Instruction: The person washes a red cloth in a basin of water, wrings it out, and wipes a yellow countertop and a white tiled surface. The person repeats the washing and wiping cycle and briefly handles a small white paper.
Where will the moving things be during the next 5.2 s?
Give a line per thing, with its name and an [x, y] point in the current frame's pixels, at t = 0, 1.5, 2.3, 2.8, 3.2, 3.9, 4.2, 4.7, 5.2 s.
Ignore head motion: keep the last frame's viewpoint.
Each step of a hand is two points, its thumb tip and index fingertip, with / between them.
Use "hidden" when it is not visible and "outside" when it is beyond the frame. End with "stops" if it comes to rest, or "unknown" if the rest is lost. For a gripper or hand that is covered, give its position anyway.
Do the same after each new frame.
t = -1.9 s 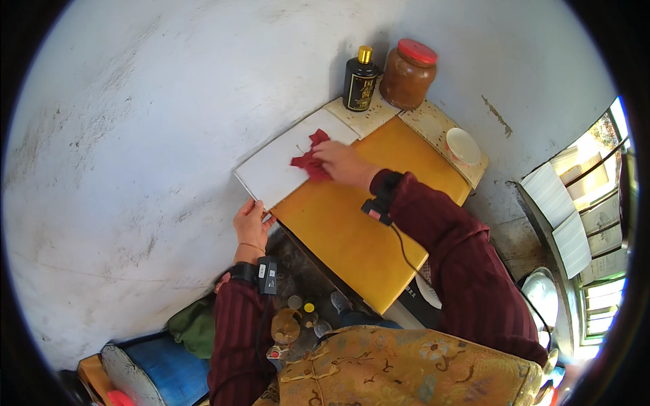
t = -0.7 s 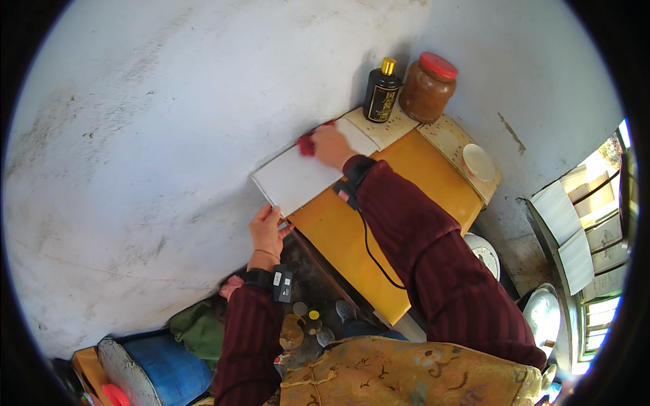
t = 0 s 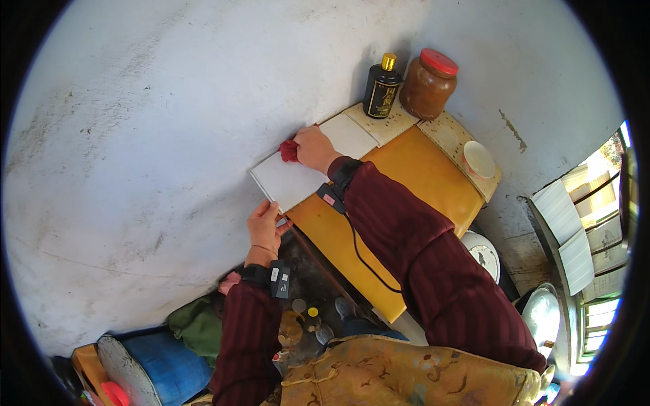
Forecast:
red cloth: [291, 150] [310, 165] [296, 167] [298, 168] [308, 168] [318, 170] [312, 168] [317, 173] [314, 168]
left hand: [275, 203]/[277, 196] [274, 200]/[275, 195] [274, 200]/[272, 196] [276, 198]/[274, 196] [267, 231]/[265, 226] [264, 246]/[268, 242] [290, 231]/[293, 227] [261, 226]/[293, 219] [321, 205]/[323, 188]
right hand: [306, 140]/[307, 139] [317, 169]/[317, 165] [302, 167]/[302, 163] [305, 169]/[305, 162] [329, 174]/[329, 163] [362, 149]/[355, 158] [336, 189]/[337, 183] [349, 188]/[351, 183] [344, 191]/[339, 186]

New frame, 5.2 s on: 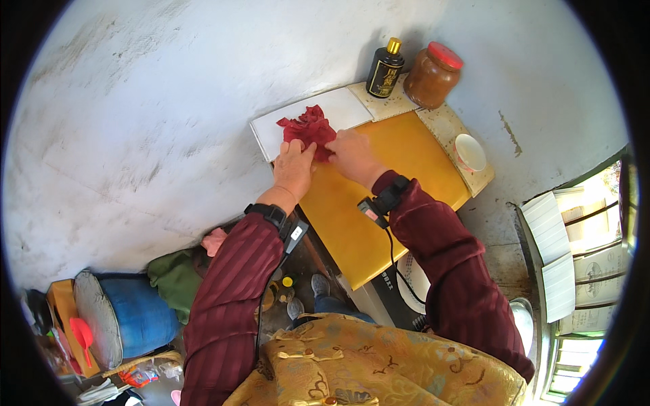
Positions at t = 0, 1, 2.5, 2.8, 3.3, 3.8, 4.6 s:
left hand: [309, 165]/[314, 148] [158, 351]/[139, 335] [126, 387]/[128, 389] [124, 391]/[127, 392] outside outside [179, 311]/[164, 290]
right hand: [333, 156]/[329, 150] [400, 169]/[402, 145] [419, 196]/[422, 180] [416, 194]/[418, 179] [422, 179]/[424, 166] [412, 177]/[412, 163] [208, 304]/[209, 274]

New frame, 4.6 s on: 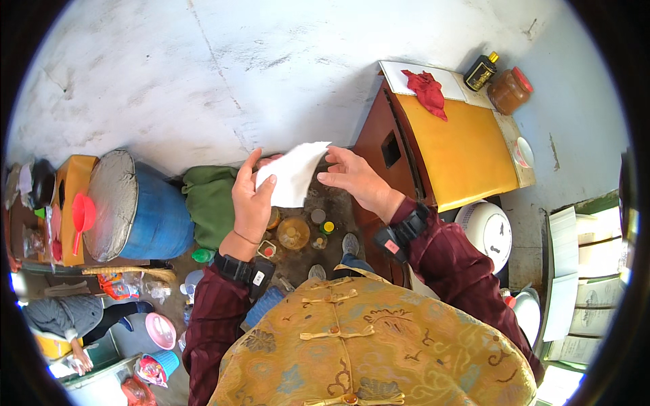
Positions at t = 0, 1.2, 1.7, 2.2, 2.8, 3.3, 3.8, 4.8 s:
white paper sheet: [288, 177] [244, 287] [248, 402] outside outside outside hidden hidden
white paper sheet: [292, 174] [257, 279] [284, 240] [273, 265] [233, 345] [215, 395] outside outside
left hand: [273, 177]/[262, 153] [233, 308]/[234, 304] outside outside outside outside outside outside
right hand: [318, 174]/[320, 153] [260, 249]/[259, 248] [288, 219]/[287, 222] [264, 260]/[265, 260] [225, 344]/[226, 342] [208, 394]/[208, 394] outside outside

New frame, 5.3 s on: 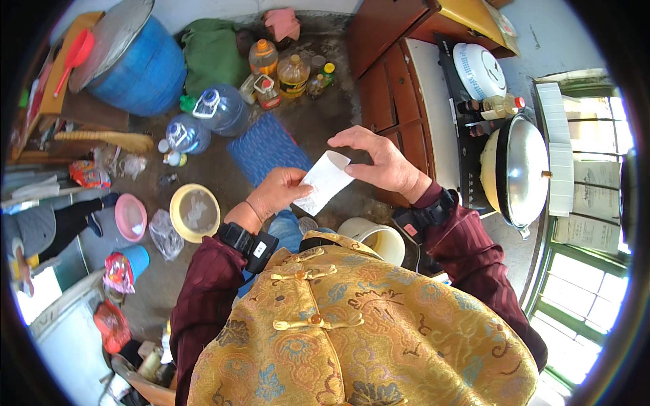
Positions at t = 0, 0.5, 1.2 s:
white paper sheet: [324, 182] [323, 138] [347, 103]
left hand: [311, 190]/[317, 183] [312, 145]/[312, 140] [337, 97]/[339, 93]
right hand: [346, 174]/[334, 148] [334, 128]/[333, 121] [362, 120]/[355, 107]

